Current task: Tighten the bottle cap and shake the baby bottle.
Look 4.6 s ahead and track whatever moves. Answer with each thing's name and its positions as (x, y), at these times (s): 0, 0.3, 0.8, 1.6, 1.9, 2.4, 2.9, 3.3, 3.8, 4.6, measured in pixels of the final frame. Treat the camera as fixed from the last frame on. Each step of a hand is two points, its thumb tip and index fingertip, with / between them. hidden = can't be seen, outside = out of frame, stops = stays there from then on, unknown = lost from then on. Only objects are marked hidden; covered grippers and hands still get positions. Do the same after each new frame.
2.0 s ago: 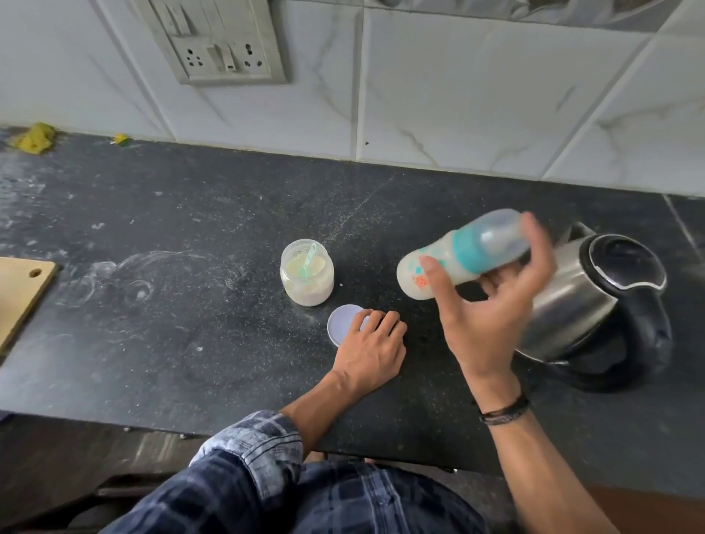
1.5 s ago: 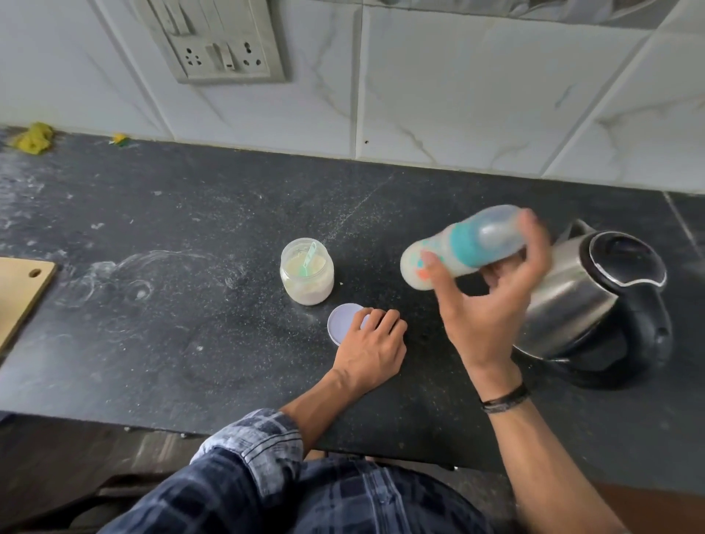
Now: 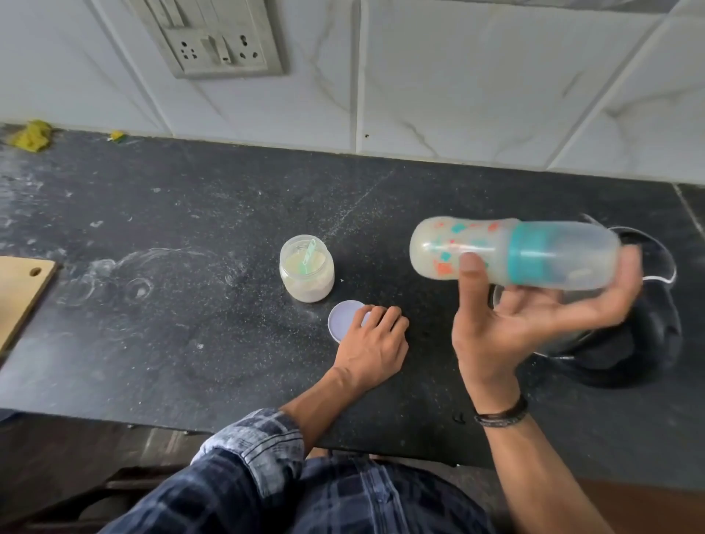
baby bottle with teal collar and clear cap: (511, 252) (513, 239) (490, 243) (466, 235) (474, 238) (437, 245) (495, 237) (451, 241) (473, 242) (509, 249)
right hand: (460, 251)/(591, 233) (459, 244)/(580, 219) (448, 244)/(573, 213) (444, 240)/(549, 194) (449, 239)/(564, 200) (418, 252)/(504, 208) (455, 244)/(563, 210) (436, 251)/(526, 209) (445, 248)/(540, 210) (463, 255)/(574, 227)

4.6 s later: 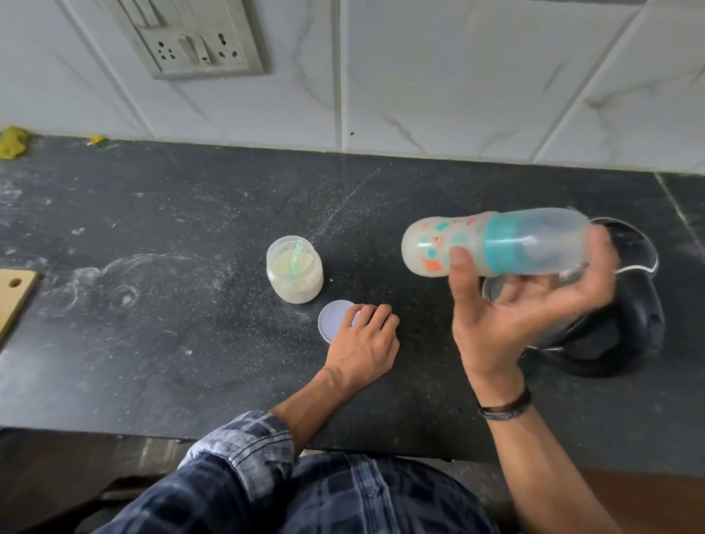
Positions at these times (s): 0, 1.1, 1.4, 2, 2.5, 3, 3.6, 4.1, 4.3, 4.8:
baby bottle with teal collar and clear cap: (492, 243) (396, 294) (427, 266) (465, 242) (514, 215) (494, 217) (505, 221) (463, 230) (473, 222) (523, 226)
left hand: (393, 331)/(390, 321) (394, 333)/(397, 308) (392, 331)/(391, 319) stops
right hand: (447, 251)/(555, 220) (371, 311)/(422, 252) (398, 282)/(476, 227) (427, 251)/(535, 205) (462, 226)/(581, 194) (455, 219)/(591, 169) (461, 226)/(589, 185) (439, 232)/(552, 180) (448, 226)/(567, 178) (471, 230)/(600, 192)

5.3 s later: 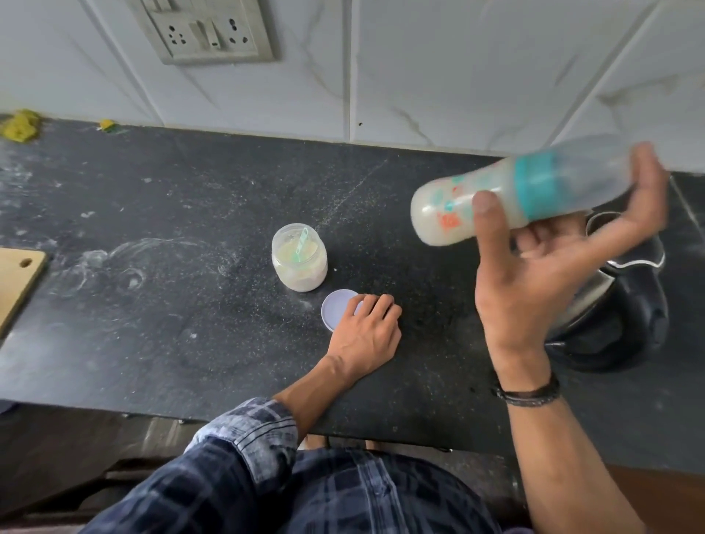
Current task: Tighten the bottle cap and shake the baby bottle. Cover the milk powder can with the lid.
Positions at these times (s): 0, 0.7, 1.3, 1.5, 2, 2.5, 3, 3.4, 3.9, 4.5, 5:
baby bottle with teal collar and clear cap: (518, 189) (454, 218) (418, 259) (416, 264) stops
round lavender jar lid: (340, 309) (340, 309) (340, 309) (340, 309) (340, 309) (341, 312) (344, 289) (334, 226) (306, 201) (294, 239) (294, 243)
left hand: (395, 320)/(392, 311) (394, 321)/(391, 312) (396, 320)/(391, 311) (394, 323)/(390, 314) (373, 318)/(373, 310) (291, 314)/(296, 307) (296, 292)/(270, 256) (309, 280)/(268, 230) (316, 276)/(286, 234) (316, 273)/(281, 235) (312, 272)/(280, 235)
right hand: (468, 206)/(599, 164) (434, 226)/(519, 178) (402, 272)/(428, 228) (400, 278)/(423, 237) (404, 293)/(433, 263) (330, 341)/(346, 297) (328, 308)/(349, 258) (316, 242)/(339, 192) (286, 209)/(310, 166) (287, 260)/(308, 237) (285, 268)/(300, 231)

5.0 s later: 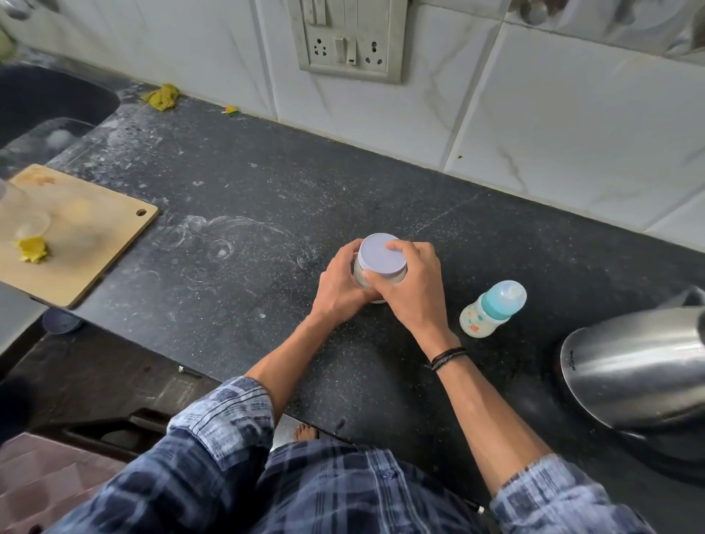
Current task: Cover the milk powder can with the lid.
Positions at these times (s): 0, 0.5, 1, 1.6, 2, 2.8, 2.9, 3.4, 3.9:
right hand: (368, 276)/(389, 245) (363, 278)/(386, 235) (351, 273)/(394, 236) (373, 267)/(397, 223) (372, 273)/(387, 223) (370, 276)/(383, 225) (369, 273)/(390, 224) (365, 275)/(376, 230) (362, 272)/(379, 235)

